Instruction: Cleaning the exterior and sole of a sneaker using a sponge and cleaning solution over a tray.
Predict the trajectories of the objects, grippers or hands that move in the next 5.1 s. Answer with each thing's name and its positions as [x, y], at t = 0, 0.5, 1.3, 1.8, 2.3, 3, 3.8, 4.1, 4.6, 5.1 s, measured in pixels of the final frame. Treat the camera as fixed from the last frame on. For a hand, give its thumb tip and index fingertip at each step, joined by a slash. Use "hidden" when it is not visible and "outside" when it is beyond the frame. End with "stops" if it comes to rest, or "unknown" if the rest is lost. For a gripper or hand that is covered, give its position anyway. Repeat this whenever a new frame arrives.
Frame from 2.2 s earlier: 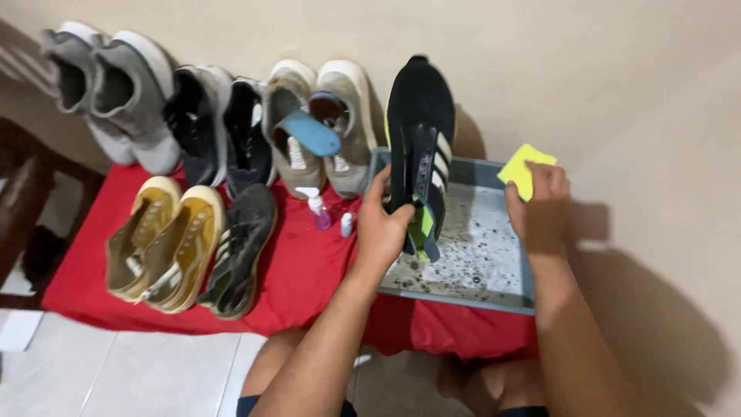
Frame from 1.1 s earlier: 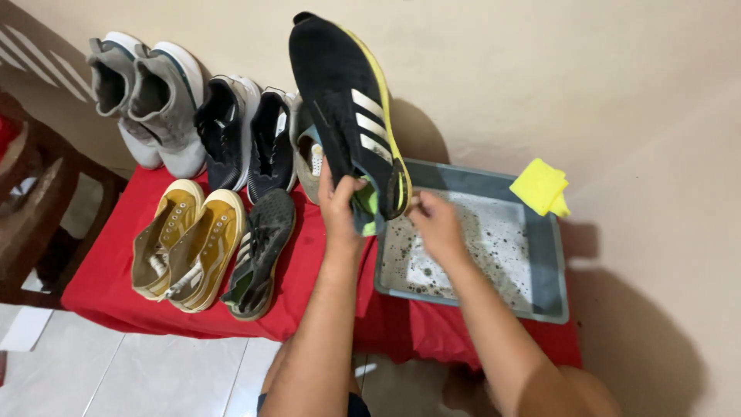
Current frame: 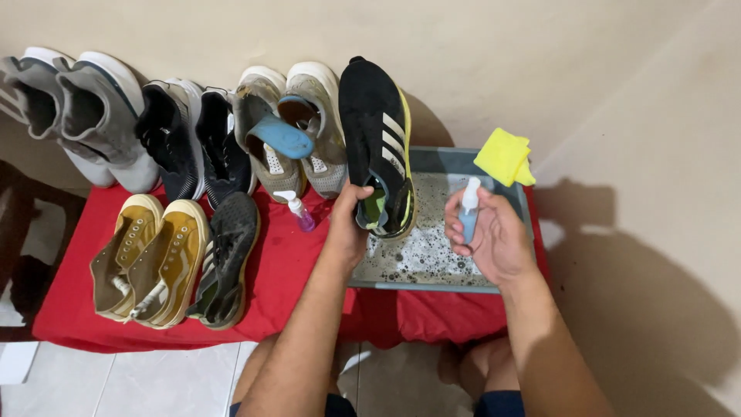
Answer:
black sneaker with white stripes and yellow sole edge: [376, 148] [380, 149] [407, 159] [425, 176] [429, 188] [430, 193] [420, 186] [424, 193] [419, 185] [396, 173]
small blue spray bottle: [469, 211] [449, 234] [489, 209] [491, 203] [504, 198] [520, 193] [482, 201] [507, 194] hidden hidden
left hand: [373, 187]/[371, 158] [363, 177]/[363, 162] [394, 202]/[381, 158] [408, 210]/[397, 166] [405, 222]/[404, 178] [405, 225]/[405, 180] [401, 220]/[386, 160] [403, 226]/[395, 171] [396, 216]/[393, 178] [376, 195]/[385, 195]
right hand: [482, 189]/[450, 204] [440, 205]/[439, 239] [491, 183]/[477, 216] [492, 183]/[483, 212] [505, 177]/[491, 207] [506, 177]/[488, 202] [468, 188]/[464, 216] [494, 181]/[487, 207] [486, 184]/[477, 208] [439, 204]/[444, 235]

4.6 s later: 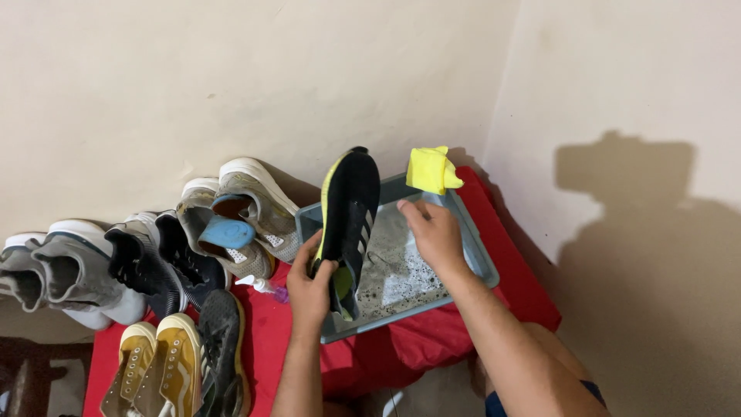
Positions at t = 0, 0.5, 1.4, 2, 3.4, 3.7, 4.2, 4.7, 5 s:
black sneaker with white stripes and yellow sole edge: [348, 229] [325, 227] [172, 266] [170, 265] [323, 220] [321, 208] [400, 246] [352, 217] [355, 212]
yellow cleaning cloth: [432, 170] [432, 170] [432, 170] [432, 170] [361, 206] [330, 263] [421, 188] [352, 244] [352, 241]
small blue spray bottle: hidden hidden [320, 283] hidden [301, 315] stops
left hand: [337, 265]/[324, 232] [313, 253]/[324, 249] [193, 280]/[204, 260] [186, 283]/[192, 269] [308, 247]/[327, 238] [314, 250]/[332, 242] [392, 277]/[379, 232] [349, 267]/[330, 227] [359, 273]/[327, 226]
right hand: [402, 207]/[406, 230] [358, 244]/[375, 268] [316, 297]/[315, 280] [292, 318]/[285, 306] [378, 237]/[386, 188] [337, 317]/[326, 267] [415, 210]/[418, 177] [357, 270]/[345, 253] [365, 258]/[353, 239]

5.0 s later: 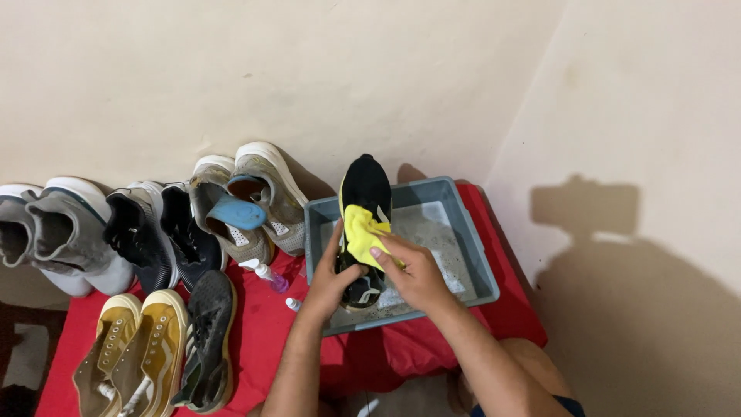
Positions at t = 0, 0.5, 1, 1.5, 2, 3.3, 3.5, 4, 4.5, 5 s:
black sneaker with white stripes and yellow sole edge: [368, 208] [402, 263] [410, 220] [411, 249] [395, 230] [350, 221] [348, 219] [327, 210] [361, 219] [349, 221]
yellow cleaning cloth: [364, 235] [418, 204] [379, 240] [456, 196] [438, 199] [384, 229] [385, 232] [358, 239] [389, 229] [360, 263]
left hand: [365, 268]/[337, 219] [395, 291]/[393, 239] [379, 277]/[354, 218] [390, 291]/[377, 222] [376, 282]/[360, 225] [326, 244]/[332, 220] [334, 251]/[329, 216] [333, 237]/[311, 219] [361, 238]/[341, 212] [324, 237]/[329, 220]
right hand: [375, 253]/[365, 233] [417, 222]/[416, 201] [370, 265]/[368, 251] [449, 200]/[457, 189] [435, 206]/[448, 180] [382, 241]/[385, 214] [382, 241]/[385, 217] [356, 266]/[346, 239] [380, 241]/[381, 219] [348, 286]/[347, 262]

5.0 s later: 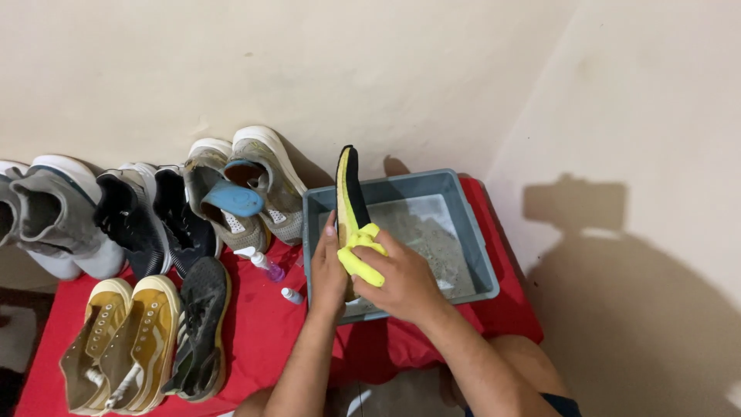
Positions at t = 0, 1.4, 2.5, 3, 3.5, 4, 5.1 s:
black sneaker with white stripes and yellow sole edge: [353, 211] [352, 213] [370, 207] [372, 215] [370, 217] [380, 215] [388, 267]
yellow cleaning cloth: [364, 255] [396, 240] [392, 250] [381, 263] [384, 266] [406, 249] [416, 252]
left hand: [327, 227]/[333, 209] [332, 227]/[330, 206] [353, 239]/[353, 208] [350, 237]/[351, 206] [351, 241]/[354, 214] [367, 247]/[363, 205] [363, 251]/[393, 251]
right hand: [351, 278]/[350, 253] [390, 237]/[389, 227] [380, 236]/[387, 224] [372, 258]/[378, 240] [374, 261]/[378, 244] [396, 234]/[404, 224] [394, 238]/[393, 227]

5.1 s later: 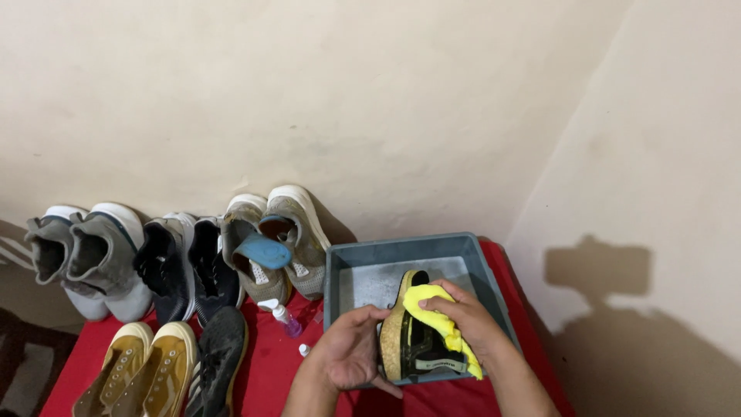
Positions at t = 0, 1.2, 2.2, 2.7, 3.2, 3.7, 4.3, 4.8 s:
black sneaker with white stripes and yellow sole edge: [412, 334] [409, 277] [383, 279] [373, 303] [393, 365] [415, 375] [428, 378] [430, 378]
yellow cleaning cloth: [441, 320] [454, 320] [423, 333] [432, 363] outside outside outside outside
left hand: [388, 315]/[417, 317] [390, 279]/[409, 284] [380, 286]/[361, 270] [369, 320]/[337, 282] [367, 380]/[356, 340] [384, 405]/[373, 355] [400, 408]/[390, 361] [401, 406]/[393, 361]
right hand: [419, 304]/[418, 292] [442, 308]/[442, 287] [410, 315]/[410, 297] [411, 341]/[412, 311] [429, 397]/[426, 376] [431, 410]/[429, 389] outside/[423, 407] outside/[426, 408]

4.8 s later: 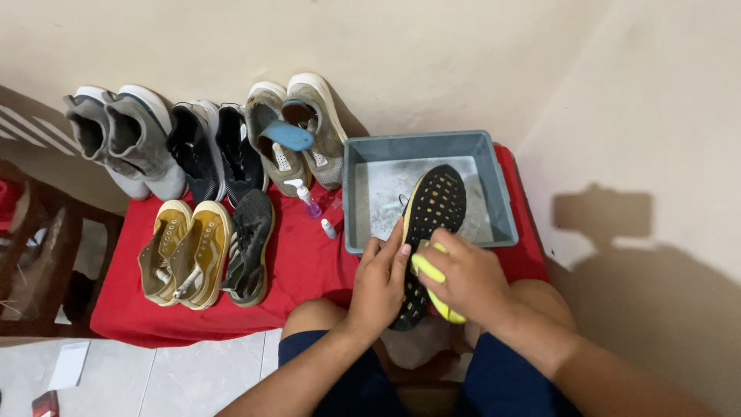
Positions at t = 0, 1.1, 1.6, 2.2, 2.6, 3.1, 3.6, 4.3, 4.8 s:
black sneaker with white stripes and yellow sole edge: [431, 232] [422, 219] [422, 219] [411, 218] [412, 221] [410, 224] [402, 233] [411, 221] [419, 217]
yellow cleaning cloth: [434, 280] [467, 261] [466, 262] [459, 270] [460, 270] [461, 270] [457, 275] [458, 265] [458, 262]
left hand: [405, 250]/[400, 220] [388, 240]/[385, 208] [386, 242]/[382, 205] [384, 238]/[375, 210] [380, 238]/[379, 216] [377, 235]/[379, 219] [373, 243]/[373, 232] [384, 242]/[379, 221] [394, 248]/[381, 213]
right hand: [421, 271]/[425, 258] [474, 211]/[461, 215] [471, 216]/[460, 220] [457, 229]/[449, 218] [456, 230]/[449, 215] [457, 232]/[449, 217] [450, 239]/[445, 220] [455, 227]/[445, 216] [460, 223]/[455, 225]

